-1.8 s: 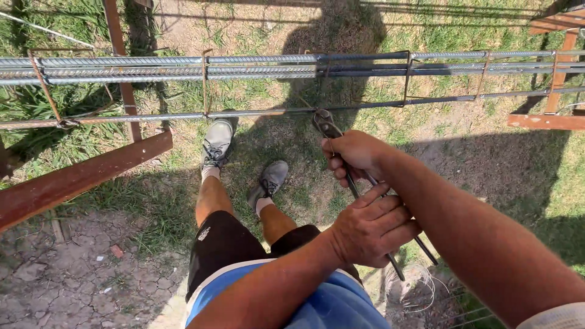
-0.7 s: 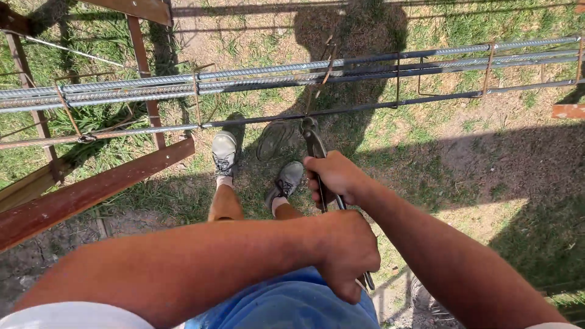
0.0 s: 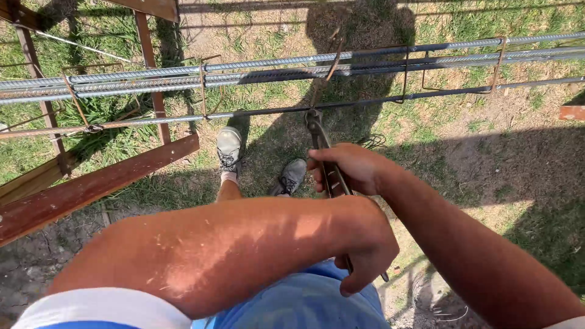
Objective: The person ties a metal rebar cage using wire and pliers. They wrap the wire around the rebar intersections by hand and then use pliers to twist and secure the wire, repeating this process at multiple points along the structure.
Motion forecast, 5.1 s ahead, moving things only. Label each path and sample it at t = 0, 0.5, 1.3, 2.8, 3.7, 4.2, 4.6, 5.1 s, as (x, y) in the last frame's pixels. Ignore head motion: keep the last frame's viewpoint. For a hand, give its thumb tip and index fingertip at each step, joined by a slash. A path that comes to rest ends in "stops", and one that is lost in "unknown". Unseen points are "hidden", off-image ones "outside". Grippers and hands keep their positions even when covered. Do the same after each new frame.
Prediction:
small coil of tie wire: (366, 143) (340, 132) (298, 114) hidden (338, 197) hidden hidden hidden
left hand: (346, 293)/(351, 266) (390, 289)/(369, 261) (405, 279)/(377, 263) (365, 289)/(381, 278) (353, 270)/(383, 269) (353, 265)/(383, 263) (362, 281)/(385, 267) (381, 278)/(380, 272)
right hand: (311, 149)/(313, 163) (315, 150)/(317, 168) (312, 142)/(311, 153) (319, 167)/(307, 186) (315, 167)/(317, 194) (315, 167)/(320, 192) (318, 166)/(324, 191) (320, 168)/(326, 189)

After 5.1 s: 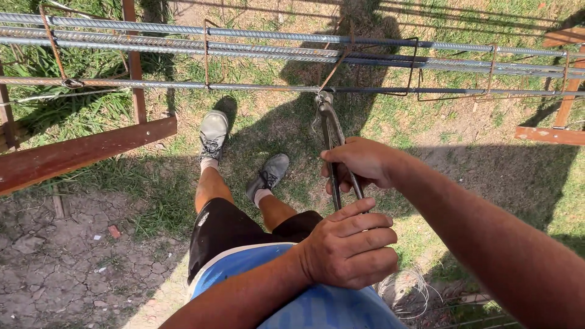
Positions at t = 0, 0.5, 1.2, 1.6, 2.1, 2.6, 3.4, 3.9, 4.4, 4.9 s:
long steel pliers: (340, 163) (343, 161) (331, 161) (328, 165) (335, 161) (299, 178) (361, 275) (357, 288) (349, 292) (348, 226)
small coil of tie wire: hidden hidden (291, 145) (317, 125) (313, 136) (308, 149) (376, 229) (380, 244) (382, 251) (377, 198)
left hand: (395, 262)/(391, 257) (429, 265)/(387, 252) (360, 271)/(366, 271) (342, 280)/(346, 267) (338, 266)/(338, 250) (353, 263)/(367, 260) (338, 51)/(334, 41) (325, 47)/(319, 46) (330, 46)/(322, 45) (343, 30)/outside
right hand: (320, 154)/(326, 176) (323, 152)/(328, 172) (320, 165)/(324, 166) (304, 151)/(312, 163) (332, 138)/(312, 155) (308, 181)/(296, 148) (357, 279)/(364, 244) (351, 308)/(369, 261) (337, 308)/(369, 264) (346, 261)/(377, 204)

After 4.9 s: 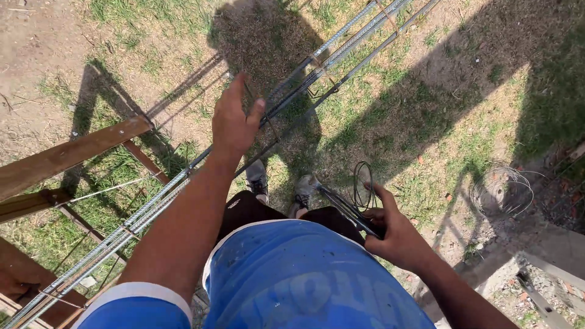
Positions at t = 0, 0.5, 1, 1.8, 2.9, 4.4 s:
long steel pliers: (356, 218) (359, 257) (326, 249) (289, 188) (328, 207) (268, 66)
small coil of tie wire: (364, 185) (337, 231) (249, 161) (85, 136) outside (258, 224)
left hand: (260, 106)/(246, 81) (323, 208)/(339, 204) (273, 160)/(262, 164) (86, 113)/(67, 82) outside (273, 207)/(273, 224)
right hand: (368, 242)/(368, 187) (382, 273)/(343, 214) (333, 260)/(320, 249) (289, 191)/(277, 190) (300, 230)/(322, 239) (271, 94)/(271, 83)

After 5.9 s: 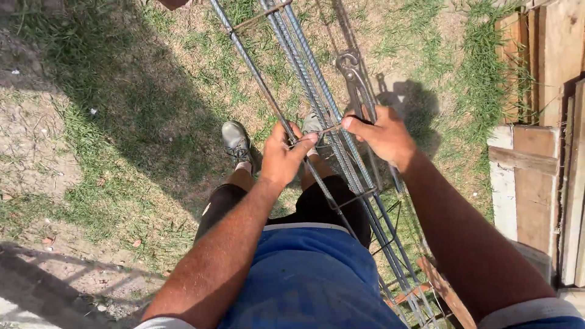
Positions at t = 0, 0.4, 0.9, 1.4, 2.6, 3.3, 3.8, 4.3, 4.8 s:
long steel pliers: (367, 114) (369, 133) (365, 133) (369, 127) (373, 129) (372, 126) (373, 128) (372, 132) (511, 301)
small coil of tie wire: (292, 144) (291, 149) (295, 148) (299, 146) (236, 154) (205, 306) (210, 258) (216, 200) (215, 221)
left hand: (316, 143)/(301, 143) (318, 141)/(297, 143) (319, 139)/(300, 141) (324, 139)/(304, 141) (259, 160)/(241, 154) (210, 216)/(221, 217) (283, 174)/(285, 150) (311, 168)/(327, 128) (311, 171)/(329, 129)
right hand: (345, 126)/(348, 126) (351, 134)/(353, 144) (350, 131)/(355, 145) (349, 126)/(356, 148) (357, 123)/(364, 146) (352, 120)/(367, 134) (351, 120)/(364, 129) (356, 129)/(360, 133) (508, 279)/(510, 279)

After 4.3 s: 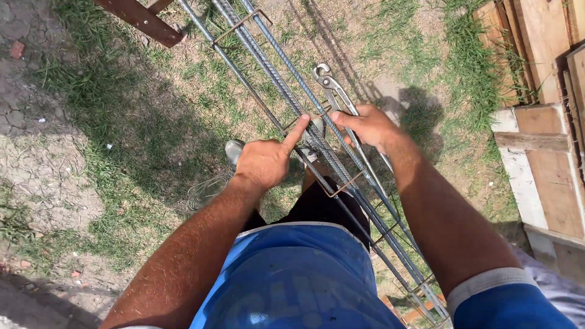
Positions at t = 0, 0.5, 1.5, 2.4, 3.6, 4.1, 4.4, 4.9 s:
long steel pliers: (349, 116) (506, 260) (441, 303) hidden hidden hidden hidden hidden
small coil of tie wire: (207, 192) (204, 208) (198, 253) (127, 267) outside (172, 274) (207, 225) (245, 171)
left hand: (292, 154)/(301, 114) (293, 157)/(305, 116) (246, 154)/(243, 163) (280, 242)/(276, 252) outside (266, 220)/(280, 217) (283, 175)/(296, 173) (295, 112)/(303, 114)
right hand: (333, 114)/(340, 119) (500, 239)/(503, 239) (446, 288)/(443, 289) (308, 248)/(299, 232) (266, 303)/(240, 248) (380, 106)/(374, 94) (342, 100)/(337, 107) (331, 108)/(324, 110)

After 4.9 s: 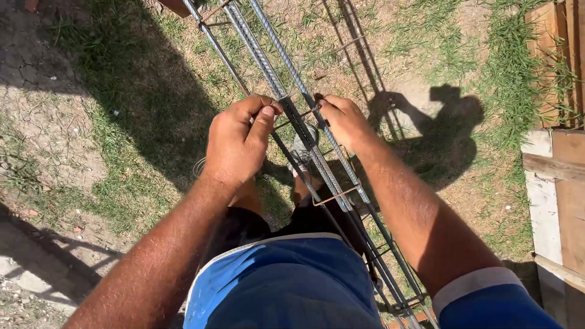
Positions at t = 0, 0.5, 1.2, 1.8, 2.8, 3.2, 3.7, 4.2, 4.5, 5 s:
small coil of tie wire: (201, 168) (251, 161) (290, 96) (267, 128) (180, 111) (192, 224) (198, 220) (133, 215) (133, 206) (232, 178)
left hand: (268, 107)/(278, 111) (285, 73)/(298, 82) (302, 109)/(297, 105) (306, 117)/(310, 94) (269, 129)/(262, 115) (220, 154)/(237, 141) (243, 139)/(259, 122) (202, 127)/(222, 104) (224, 114)/(244, 103) (303, 118)/(305, 110)
right hand: (324, 105)/(319, 105) (309, 120)/(308, 108) (308, 113)/(320, 98) (314, 118)/(325, 103) (319, 114)/(319, 135) (318, 118)/(320, 136) (319, 117)/(319, 134) (325, 112)/(325, 131) (324, 112)/(325, 132) (326, 107)/(328, 133)

